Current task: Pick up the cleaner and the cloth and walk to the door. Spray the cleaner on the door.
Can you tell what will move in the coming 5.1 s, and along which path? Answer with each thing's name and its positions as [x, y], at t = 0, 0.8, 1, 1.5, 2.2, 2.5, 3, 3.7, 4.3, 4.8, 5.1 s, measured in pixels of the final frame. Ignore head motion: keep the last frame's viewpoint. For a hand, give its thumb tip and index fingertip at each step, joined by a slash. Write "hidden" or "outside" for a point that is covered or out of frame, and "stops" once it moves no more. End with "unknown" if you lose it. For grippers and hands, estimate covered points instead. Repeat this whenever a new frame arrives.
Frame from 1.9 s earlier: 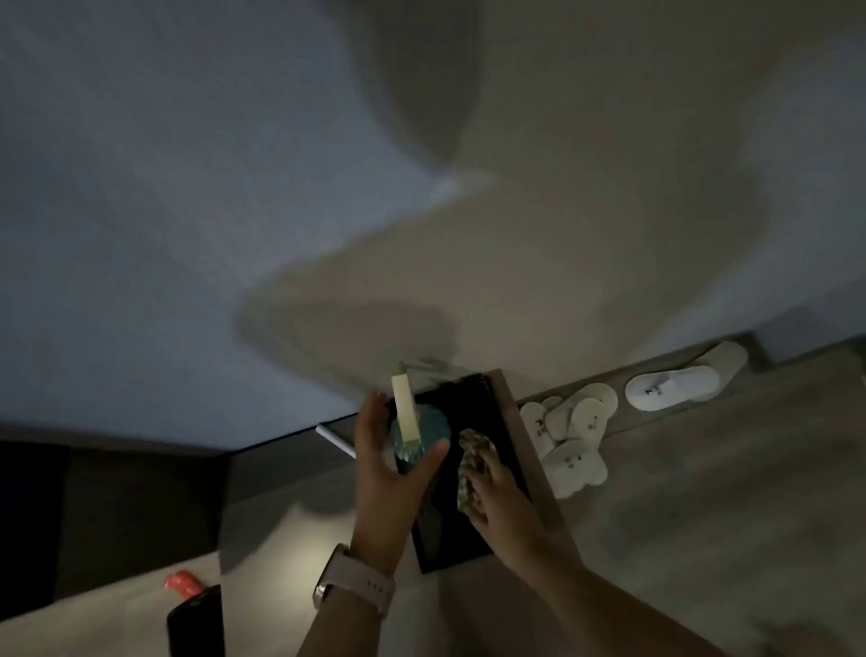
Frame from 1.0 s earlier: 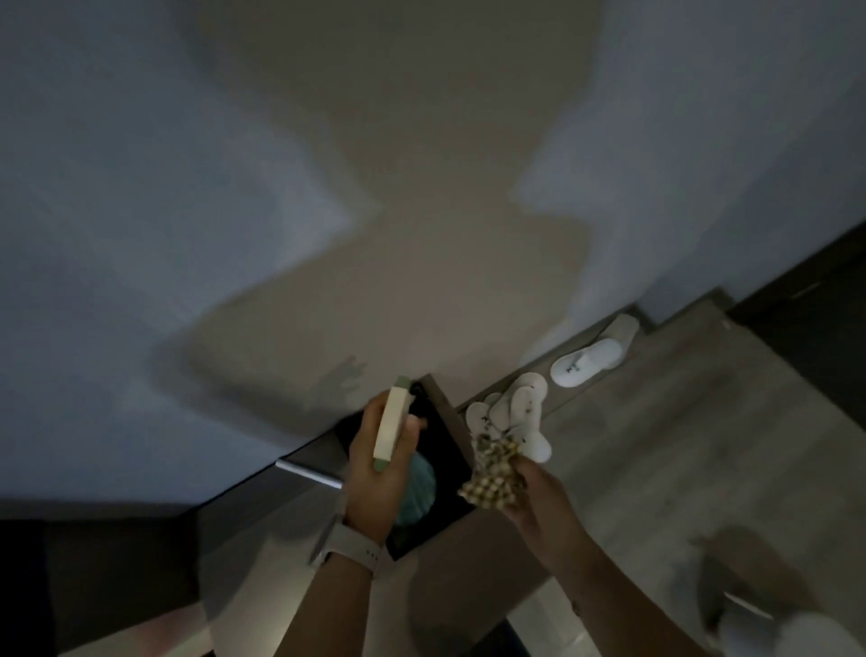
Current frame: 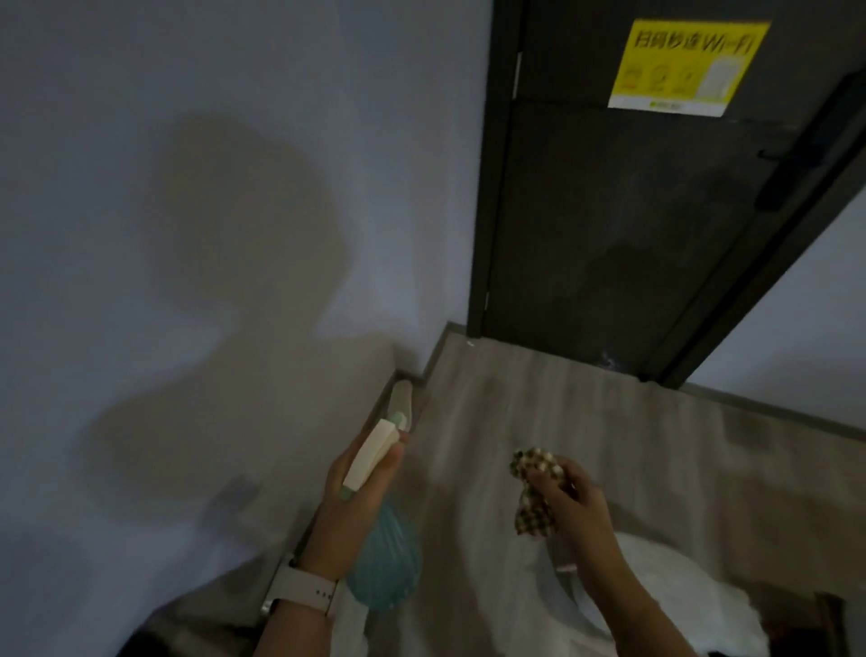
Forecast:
teal spray bottle with white trigger head: [382, 528] [537, 182] [562, 130] outside outside outside outside outside outside outside outside
checkered cloth: [536, 488] [618, 185] [642, 120] outside outside outside outside outside outside outside outside
left hand: [402, 452]/[410, 436] [558, 141]/[557, 146] [582, 89]/[582, 91] outside outside outside outside outside outside outside outside
right hand: [530, 473]/[530, 464] [615, 181]/[620, 173] [638, 118]/[644, 105] outside outside outside outside outside outside outside outside

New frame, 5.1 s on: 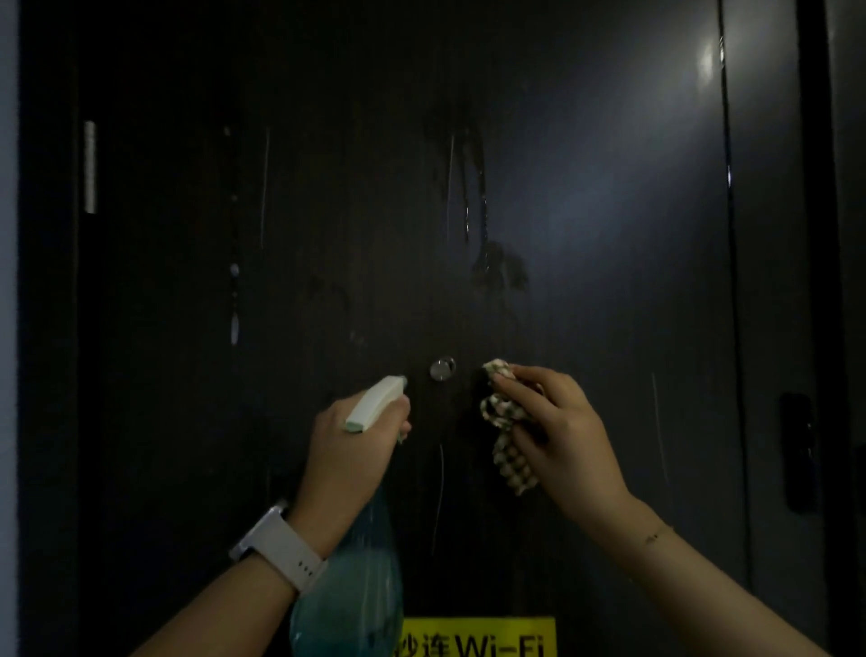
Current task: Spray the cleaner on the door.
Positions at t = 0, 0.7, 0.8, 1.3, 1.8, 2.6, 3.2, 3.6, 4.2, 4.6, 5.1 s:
teal spray bottle with white trigger head: [360, 542] [386, 643] [402, 630] [595, 367] [596, 308] [697, 586] outside outside outside outside outside
checkered cloth: [505, 425] [550, 436] [593, 425] [744, 286] [732, 291] [747, 444] [751, 494] outside outside outside outside
left hand: [403, 395]/[413, 412] [431, 473]/[436, 501] [450, 459]/[455, 481] [614, 198]/[629, 210] [635, 152]/[636, 170] [678, 421]/[690, 445] [676, 506]/[709, 517] outside outside outside outside
right hand: [517, 432]/[497, 375] [564, 437]/[543, 380] [606, 425]/[585, 366] [747, 288]/[758, 228] [725, 306]/[743, 246] [750, 454]/[746, 396] [749, 500]/[745, 439] outside outside outside outside

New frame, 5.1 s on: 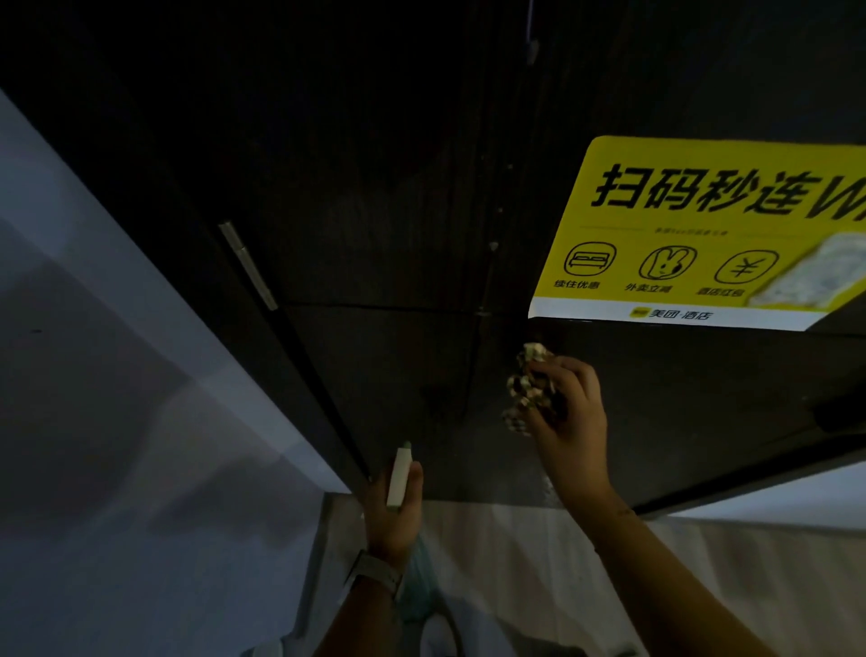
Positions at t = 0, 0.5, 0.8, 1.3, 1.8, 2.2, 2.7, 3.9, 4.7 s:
teal spray bottle with white trigger head: [411, 555] [418, 563] [501, 539] [603, 539] [604, 547] [730, 536] [805, 566] [689, 583] [343, 558]
checkered cloth: [529, 389] [548, 392] [714, 376] [743, 363] [760, 368] outside outside [755, 477] [383, 538]
left hand: [416, 467]/[419, 469] [423, 479]/[425, 479] [531, 460]/[526, 455] [594, 447]/[603, 457] [605, 455]/[615, 459] [723, 445]/[743, 439] [780, 460]/[803, 464] [707, 544]/[668, 549] [340, 558]/[336, 554]
right hand: [526, 410]/[532, 367] [552, 409]/[555, 361] [711, 391]/[732, 345] [746, 382]/[756, 333] [771, 382]/[769, 336] outside outside [766, 487]/[744, 445] [387, 518]/[379, 518]

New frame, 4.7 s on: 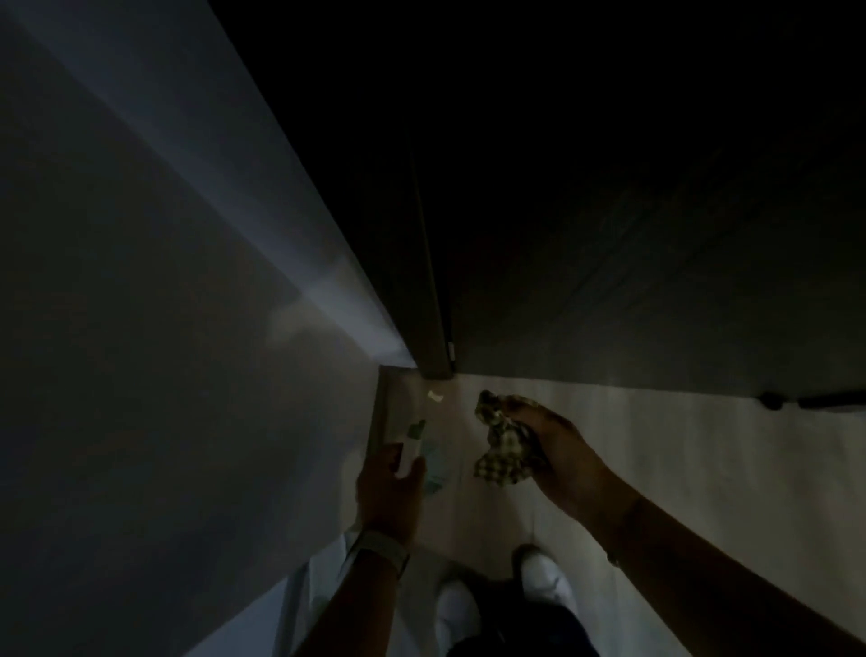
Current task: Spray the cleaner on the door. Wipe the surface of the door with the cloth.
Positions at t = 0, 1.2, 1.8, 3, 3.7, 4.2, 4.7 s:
checkered cloth: [502, 439] [722, 400] hidden hidden hidden hidden hidden
left hand: [421, 461]/[412, 454] [478, 408]/[440, 353] unknown
right hand: [508, 408]/[489, 406] [729, 386]/[711, 353] unknown

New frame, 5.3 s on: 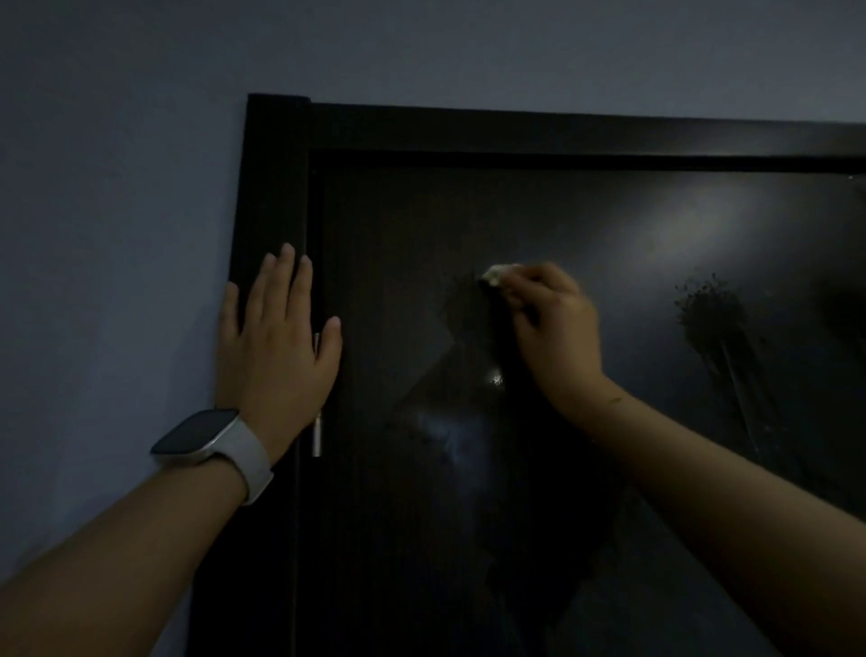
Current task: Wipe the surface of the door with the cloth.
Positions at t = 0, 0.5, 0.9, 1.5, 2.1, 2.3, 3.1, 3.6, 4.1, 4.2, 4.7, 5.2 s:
checkered cloth: [501, 282] [476, 249] [513, 220] [531, 188] [336, 193] [322, 327] [359, 546] [334, 393] [404, 597] [432, 465] outside outside
left hand: [329, 319]/[296, 259] [324, 323]/[297, 263] [321, 324]/[296, 263] [321, 324]/[297, 264] [317, 315]/[290, 265] [311, 337]/[288, 286] [318, 451]/[288, 383] [297, 509]/[277, 438] [320, 587]/[281, 508] [320, 588]/[281, 510] [392, 634]/[371, 543] [476, 625]/[450, 541]
right hand: [511, 297]/[493, 274] [481, 263]/[468, 239] [520, 226]/[513, 203] [540, 195]/[536, 174] [359, 202]/[335, 182] [353, 337]/[323, 317] [402, 567]/[354, 541] [359, 417]/[338, 386] [442, 621]/[401, 593] [463, 488]/[432, 461] outside outside/[580, 653]

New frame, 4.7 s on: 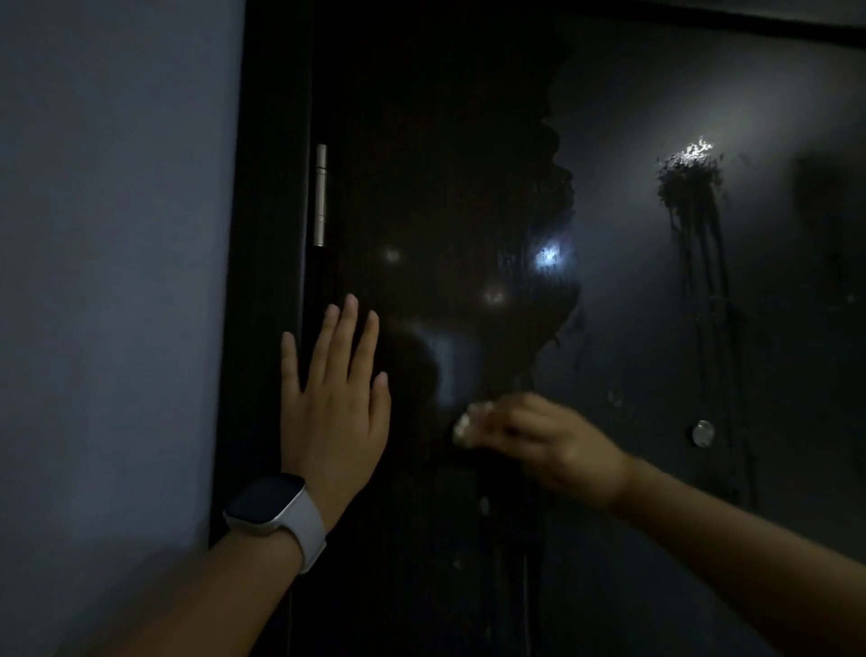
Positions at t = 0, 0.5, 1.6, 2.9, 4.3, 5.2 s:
checkered cloth: [471, 425] [519, 421] [537, 471] [416, 496] outside [539, 602]
left hand: [379, 372]/[366, 316] [444, 382]/[430, 327] [443, 572]/[417, 493] [329, 598]/[293, 509] [300, 623]/[290, 537] outside/[395, 606]
right hand: [503, 436]/[467, 416] [551, 431]/[520, 406] [567, 496]/[539, 457] [436, 522]/[417, 489] outside [550, 578]/[545, 540]

